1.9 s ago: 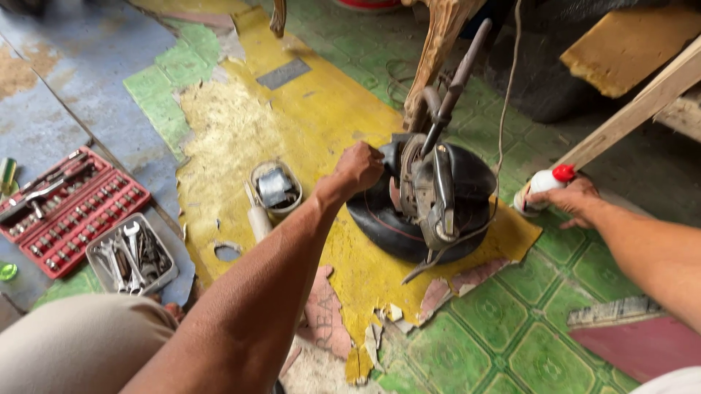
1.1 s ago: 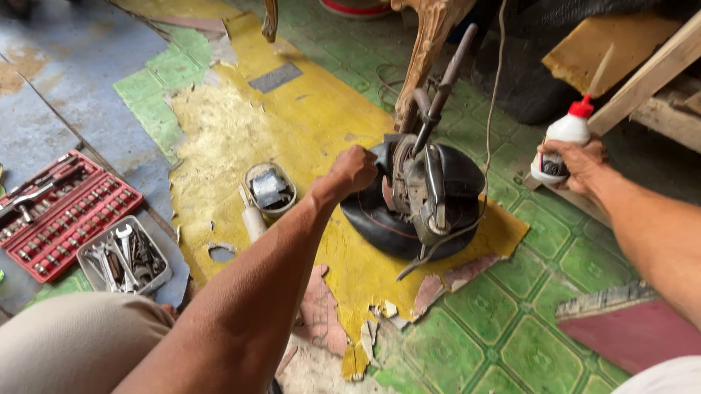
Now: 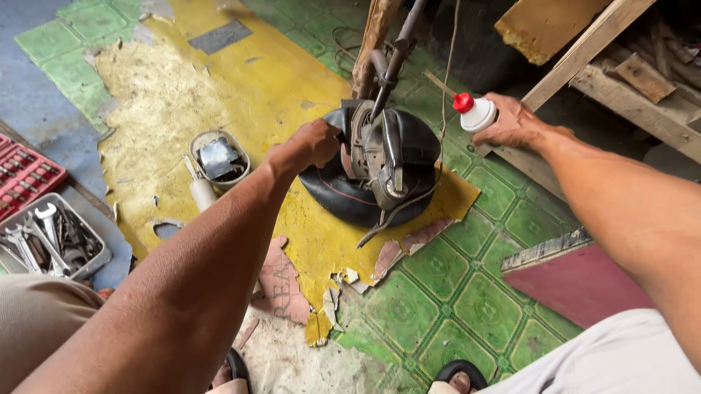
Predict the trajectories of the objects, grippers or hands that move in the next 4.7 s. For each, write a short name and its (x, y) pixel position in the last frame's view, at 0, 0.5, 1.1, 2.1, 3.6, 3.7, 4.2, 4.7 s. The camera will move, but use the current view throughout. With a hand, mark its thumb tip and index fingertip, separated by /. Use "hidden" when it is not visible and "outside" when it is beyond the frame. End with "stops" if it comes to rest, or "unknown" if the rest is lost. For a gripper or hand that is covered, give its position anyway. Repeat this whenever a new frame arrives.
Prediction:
white squeeze bottle with red cap and long nozzle: (478, 116) (464, 112) (457, 114) (443, 101) (483, 157) stops
left hand: (327, 145)/(341, 140) (330, 142)/(344, 134) (333, 146)/(345, 139) (338, 143)/(340, 151) (408, 12)/(414, 14) (405, 15)/(408, 16) (418, 19)/(404, 24) (419, 25)/(404, 32)
right hand: (470, 144)/(475, 108) (470, 141)/(470, 111) (465, 141)/(466, 113) (461, 127)/(451, 96) (470, 164)/(479, 150) (472, 170)/(484, 154) (471, 188)/(477, 204) outside/(454, 15)

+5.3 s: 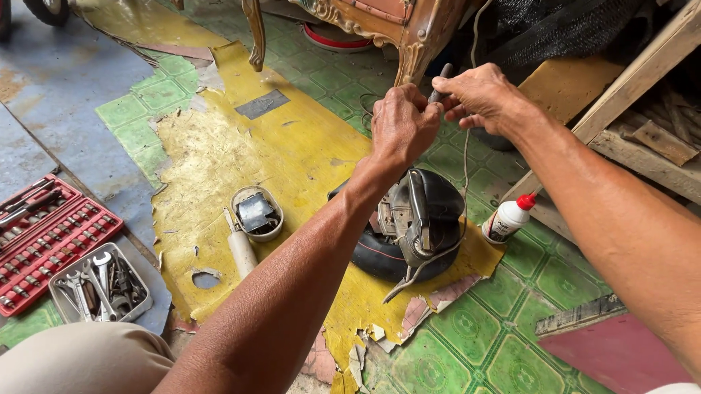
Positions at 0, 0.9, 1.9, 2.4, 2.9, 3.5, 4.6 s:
left hand: (436, 107)/(425, 108) (432, 99)/(433, 97) (434, 110)/(438, 105) (437, 109)/(439, 106) (435, 111)/(441, 112) (430, 100)/(430, 102) (432, 101)/(428, 98)
right hand: (435, 83)/(440, 96) (441, 65)/(439, 61) (450, 65)/(452, 67) (450, 68)/(451, 67) (451, 68)/(451, 66) (445, 57)/(445, 61) (460, 128)/(462, 137)

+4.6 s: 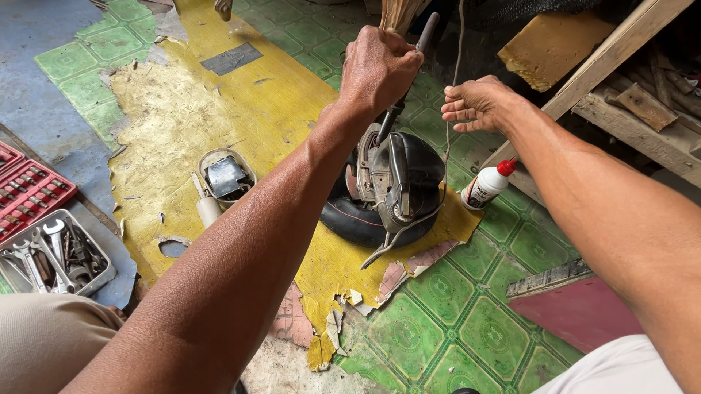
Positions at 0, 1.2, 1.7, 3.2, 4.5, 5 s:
white squeeze bottle with red cap and long nozzle: (486, 186) (486, 186) (486, 186) (486, 186) (487, 104) (481, 82)
right hand: (445, 88)/(446, 99) (434, 135)/(443, 142) (437, 141)/(443, 146) (455, 200)/(464, 213) (471, 111)/(492, 89) (456, 109)/(473, 73)

